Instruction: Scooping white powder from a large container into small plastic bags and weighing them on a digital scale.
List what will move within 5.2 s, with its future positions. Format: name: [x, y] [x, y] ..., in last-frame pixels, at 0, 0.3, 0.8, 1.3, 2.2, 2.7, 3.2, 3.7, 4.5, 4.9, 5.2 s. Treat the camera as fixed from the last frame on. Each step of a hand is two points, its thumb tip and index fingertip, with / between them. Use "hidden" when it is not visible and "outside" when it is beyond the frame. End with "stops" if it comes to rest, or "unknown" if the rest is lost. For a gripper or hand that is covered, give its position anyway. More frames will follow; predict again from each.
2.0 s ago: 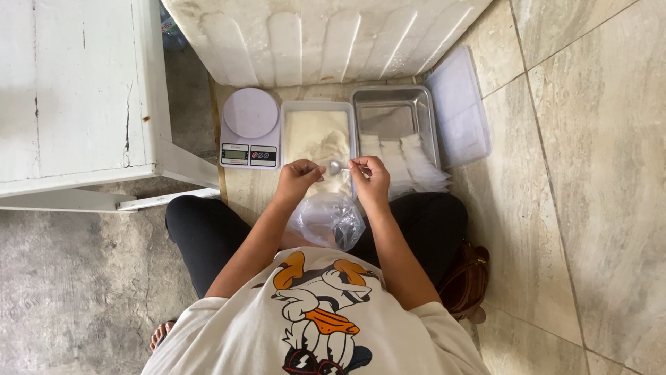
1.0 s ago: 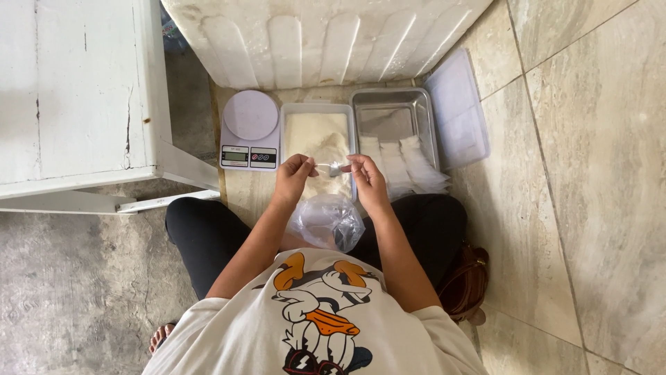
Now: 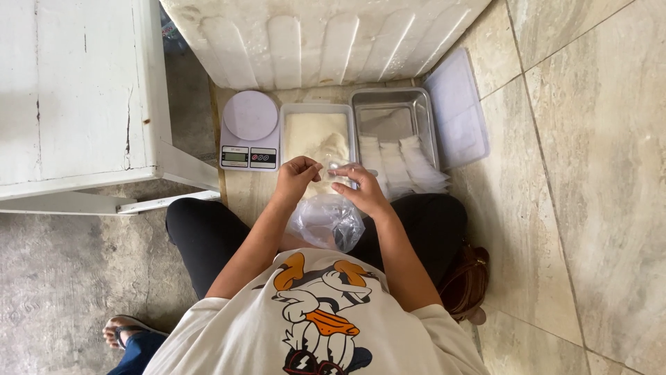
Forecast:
small clear plastic bag: [332, 168] [332, 168] [333, 174] [330, 171] [330, 169] [311, 168] [304, 170] stops
left hand: [320, 166]/[320, 169] [319, 169]/[316, 156] [335, 188]/[340, 163] [329, 183]/[331, 160] [327, 173]/[323, 162] [320, 170]/[310, 160] [312, 172]/[301, 163] stops
right hand: [329, 187]/[329, 173] [334, 185]/[335, 171] [329, 197]/[329, 182] [332, 180]/[332, 179] [342, 178]/[343, 161] [363, 179]/[376, 162] [345, 173]/[342, 168] [358, 170]/[356, 167] [372, 176]/[367, 174] [376, 177]/[371, 175] [381, 176]/[377, 174]

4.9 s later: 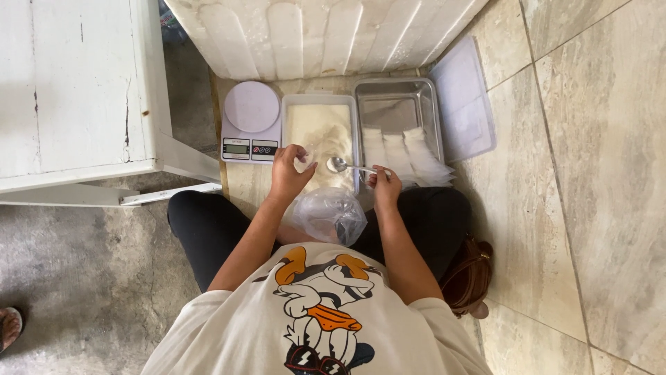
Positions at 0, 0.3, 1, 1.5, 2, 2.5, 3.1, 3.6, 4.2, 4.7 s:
metal spoon: [352, 168] [358, 165] [351, 164] [357, 164] [369, 160] [368, 151] [365, 151] [356, 147] [348, 148] [378, 128]
small clear plastic bag: [306, 162] [304, 161] [306, 160] [308, 157] [318, 154] [318, 155] [322, 154] [328, 157] [331, 153] [311, 142]
left hand: [314, 167]/[303, 157] [313, 167]/[302, 157] [313, 165]/[303, 155] [312, 164]/[304, 152] [313, 164]/[309, 149] [313, 164]/[312, 148] [317, 163]/[316, 146] [333, 169]/[330, 147] [341, 166]/[338, 148] [321, 147]/[321, 136]
right hand: [380, 170]/[375, 168] [385, 169]/[381, 166] [370, 166]/[367, 164] [385, 166]/[381, 165] [397, 160]/[393, 160] [400, 144]/[395, 145] [396, 143]/[390, 145] [377, 135]/[374, 137] [349, 150]/[347, 147] [401, 131]/[398, 129]

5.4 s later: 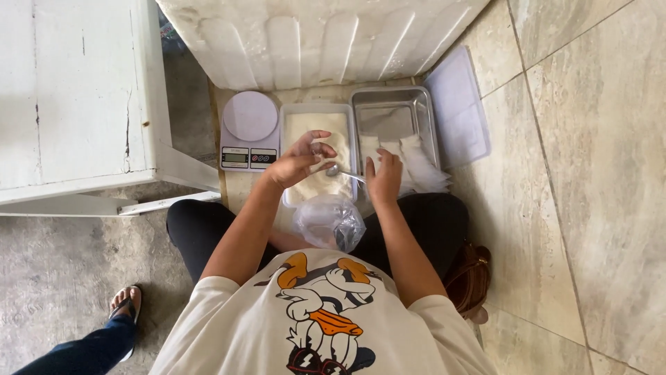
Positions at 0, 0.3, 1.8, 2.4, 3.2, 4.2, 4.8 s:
small clear plastic bag: [315, 153] [331, 152] [333, 142] [334, 148] [334, 151] [395, 156] [391, 154]
left hand: [322, 160]/[328, 134] [321, 168]/[333, 134] [327, 150]/[332, 147] [331, 157]/[333, 149] [326, 160]/[329, 154] [317, 184]/[308, 164] [313, 182]/[310, 166]
right hand: [369, 158]/[376, 153] [343, 162]/[342, 141] [334, 152]/[337, 141] [336, 148]/[340, 147] [337, 153]/[338, 149] [394, 155]/[386, 150] [399, 164]/[390, 151]

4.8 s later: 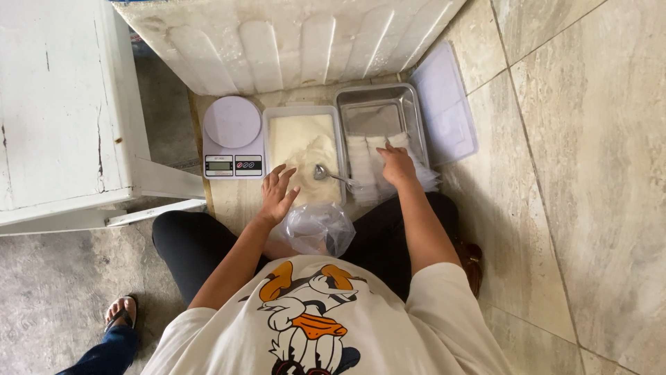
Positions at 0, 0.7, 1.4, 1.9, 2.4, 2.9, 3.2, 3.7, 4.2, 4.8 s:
small clear plastic bag: hidden hidden hidden [328, 200] [318, 180] [312, 177] [315, 181] [319, 164] [316, 161] [314, 157]
left hand: [300, 189]/[296, 171] [300, 186]/[298, 172] [300, 187]/[298, 173] [290, 160]/[299, 155] [315, 166]/[313, 167] [309, 157]/[305, 160] [314, 173]/[312, 170] [308, 165]/[306, 165] [308, 162]/[307, 164] [299, 157]/[300, 160]
right hand: [388, 164]/[379, 151] [314, 222]/[317, 218] [311, 221]/[312, 223] [337, 195]/[337, 191] [324, 175]/[324, 171] [319, 175]/[323, 169] [318, 171]/[316, 161] [332, 155]/[334, 153] [326, 157]/[326, 159] [331, 158]/[328, 154]

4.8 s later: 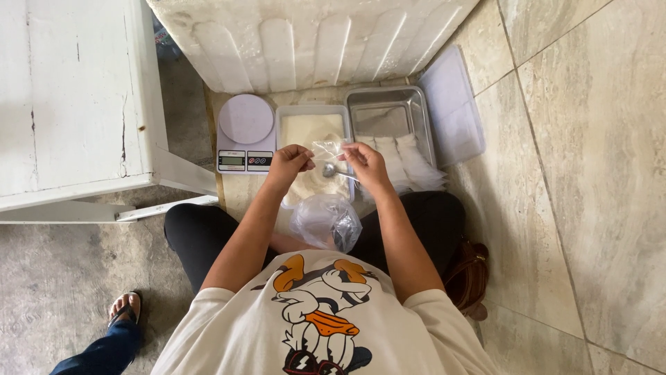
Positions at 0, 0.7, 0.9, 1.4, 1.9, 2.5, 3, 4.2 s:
small clear plastic bag: [327, 152] [323, 161] [322, 164] [322, 164] [314, 162] [301, 162] stops
left hand: [311, 152]/[313, 155] [327, 177]/[322, 151] [324, 174]/[319, 158] [320, 174]/[315, 159] [318, 173]/[311, 159] [310, 172]/[299, 162] [309, 173]/[297, 162] [306, 178]/[294, 166]
right hand: [343, 153]/[340, 149] [329, 168]/[321, 156] [331, 170]/[325, 156] [332, 173]/[330, 159] [352, 161]/[354, 148] [353, 166]/[353, 163] [356, 162]/[355, 160] [375, 170]/[373, 170]

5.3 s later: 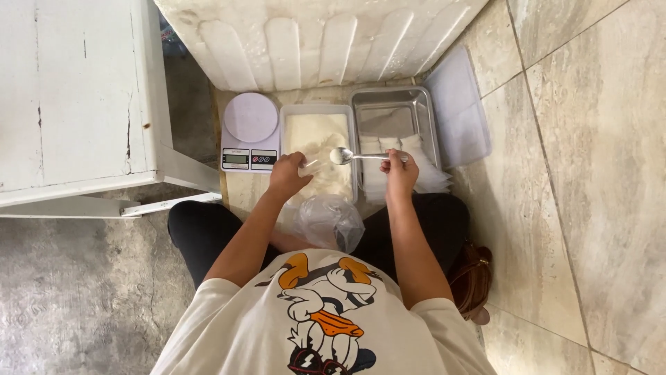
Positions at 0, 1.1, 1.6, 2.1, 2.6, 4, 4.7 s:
metal spoon: [364, 156] [334, 157] [363, 137] [347, 170] [341, 172] stops
small clear plastic bag: [310, 166] [325, 162] [309, 157] [308, 154] [318, 156] [337, 140] [338, 142]
left hand: [309, 179]/[304, 165] [333, 174]/[326, 160] [316, 165]/[316, 154] [306, 163]/[322, 135] [313, 169]/[327, 141] [324, 152]/[324, 150] [326, 150]/[326, 146]
right hand: [392, 151]/[389, 153] [337, 148]/[336, 149] [386, 135]/[384, 135] [359, 170]/[367, 166] [335, 165]/[336, 160] [338, 146]/[340, 141] [337, 151]/[338, 148]

